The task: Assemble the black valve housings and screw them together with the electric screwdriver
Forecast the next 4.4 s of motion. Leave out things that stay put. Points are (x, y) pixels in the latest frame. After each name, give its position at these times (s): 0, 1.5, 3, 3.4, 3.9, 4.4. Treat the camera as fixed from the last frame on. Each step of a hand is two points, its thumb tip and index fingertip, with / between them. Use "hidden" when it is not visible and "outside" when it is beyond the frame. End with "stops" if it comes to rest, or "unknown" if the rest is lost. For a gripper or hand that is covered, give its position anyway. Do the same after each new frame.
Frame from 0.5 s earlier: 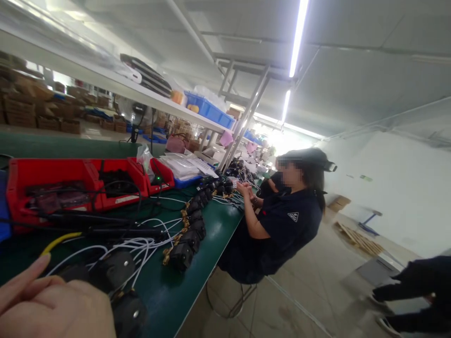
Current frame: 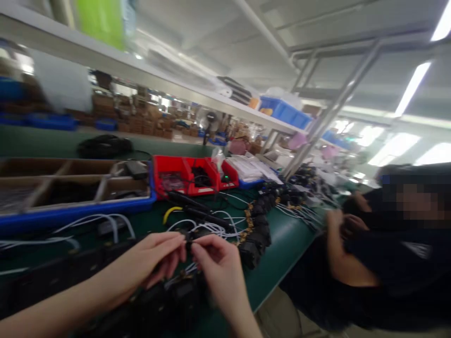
small black plastic part: (189, 241) (151, 244) (159, 246) (157, 247) (160, 244) (157, 247)
right hand: (191, 246)/(188, 248) (151, 253)/(148, 253) (159, 252)/(156, 252) (158, 253)/(154, 254) (162, 250)/(157, 253) (162, 252)/(156, 251)

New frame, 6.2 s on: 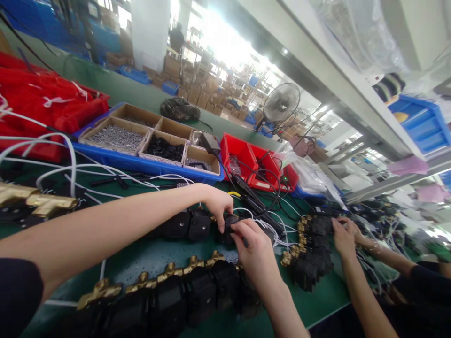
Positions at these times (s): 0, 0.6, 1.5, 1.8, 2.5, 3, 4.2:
small black plastic part: hidden hidden hidden hidden (219, 235) (222, 230) (202, 224)
left hand: (223, 235)/(223, 225) (223, 234)/(223, 225) (221, 240)/(224, 224) (259, 195)/(237, 223) (252, 205)/(229, 242) (233, 230)/(212, 244) (198, 224)/(209, 213)
right hand: (235, 233)/(228, 233) (234, 232)/(229, 229) (231, 230)/(229, 231) (246, 227)/(242, 220) (221, 238)/(217, 242) (219, 236)/(220, 233) (202, 232)/(202, 235)

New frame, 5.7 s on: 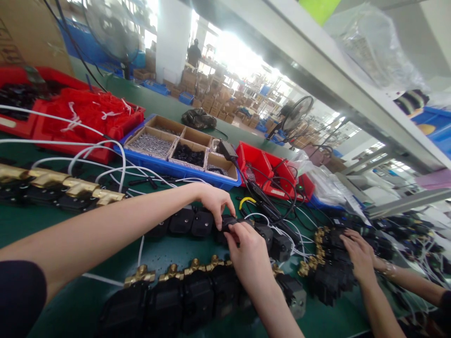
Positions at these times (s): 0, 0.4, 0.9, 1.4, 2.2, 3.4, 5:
left hand: (218, 232)/(234, 219) (219, 232)/(233, 220) (220, 233)/(233, 219) (220, 232)/(233, 221) (220, 231)/(232, 219) (252, 176)/(237, 215) (205, 215)/(205, 212)
right hand: (229, 234)/(225, 236) (227, 231)/(226, 236) (232, 233)/(228, 239) (231, 231)/(226, 236) (226, 229)/(229, 237) (232, 226)/(231, 219) (207, 220)/(200, 219)

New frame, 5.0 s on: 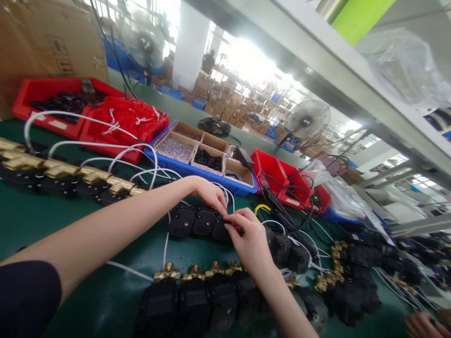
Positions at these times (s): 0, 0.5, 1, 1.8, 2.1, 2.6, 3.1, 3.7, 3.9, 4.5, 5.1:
left hand: (226, 219)/(224, 216) (222, 220)/(225, 217) (224, 221)/(214, 218) (226, 222)/(216, 219) (226, 220)/(216, 219) (227, 218)/(215, 218) (228, 219)/(212, 218) (229, 220)/(211, 218) (229, 220)/(210, 218) (235, 209)/(218, 215) (231, 170)/(238, 193)
right hand: (229, 223)/(222, 222) (232, 220)/(225, 217) (231, 221)/(223, 219) (227, 229)/(222, 226) (229, 229)/(223, 227) (222, 229)/(220, 227) (222, 227)/(220, 233) (223, 228)/(222, 234) (221, 227)/(223, 236) (225, 227)/(225, 228) (217, 204)/(211, 201)

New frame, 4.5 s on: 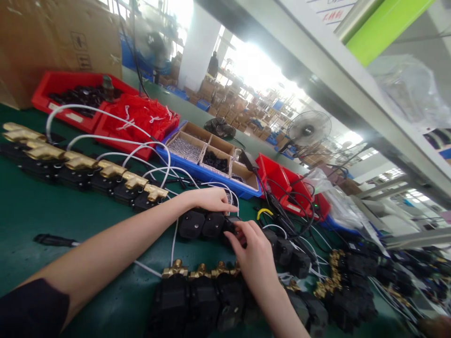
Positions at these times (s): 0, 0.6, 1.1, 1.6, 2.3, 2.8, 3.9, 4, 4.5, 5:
small black plastic part: hidden hidden (226, 206) (214, 213) (212, 216) (212, 216) (213, 215) (214, 216) hidden hidden
left hand: (244, 210)/(226, 215) (242, 172)/(248, 195) (226, 209)/(225, 211) (211, 212)/(214, 209) (210, 222)/(217, 209) (209, 219)/(217, 210) (211, 215)/(217, 212) (213, 218)/(217, 212) (214, 220)/(216, 209) (187, 223)/(194, 207)
right hand: (234, 228)/(233, 228) (228, 204)/(223, 201) (228, 211)/(225, 204) (218, 223)/(214, 219) (211, 223)/(210, 227) (213, 223)/(210, 225) (213, 224)/(210, 228) (217, 226)/(213, 225) (283, 196)/(280, 194) (219, 167)/(221, 166)

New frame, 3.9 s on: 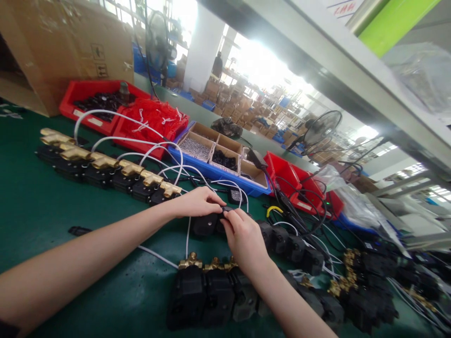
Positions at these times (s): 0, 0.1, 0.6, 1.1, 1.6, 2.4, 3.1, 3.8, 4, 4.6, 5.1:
left hand: (222, 211)/(228, 208) (225, 213)/(228, 208) (225, 215)/(226, 206) (201, 218)/(206, 203) (199, 229)/(208, 206) (202, 215)/(201, 215) (195, 212)/(198, 206) (201, 235)/(206, 205) (200, 236)/(207, 205) (201, 236)/(207, 207) (202, 227)/(205, 208)
right hand: (225, 220)/(221, 223) (228, 221)/(224, 221) (294, 192)/(290, 191) (227, 165)/(230, 164) (226, 165)/(229, 163) (205, 215)/(200, 202) (209, 219)/(201, 213) (200, 222)/(200, 225) (202, 222)/(201, 228) (201, 222)/(203, 228) (243, 195)/(239, 194)

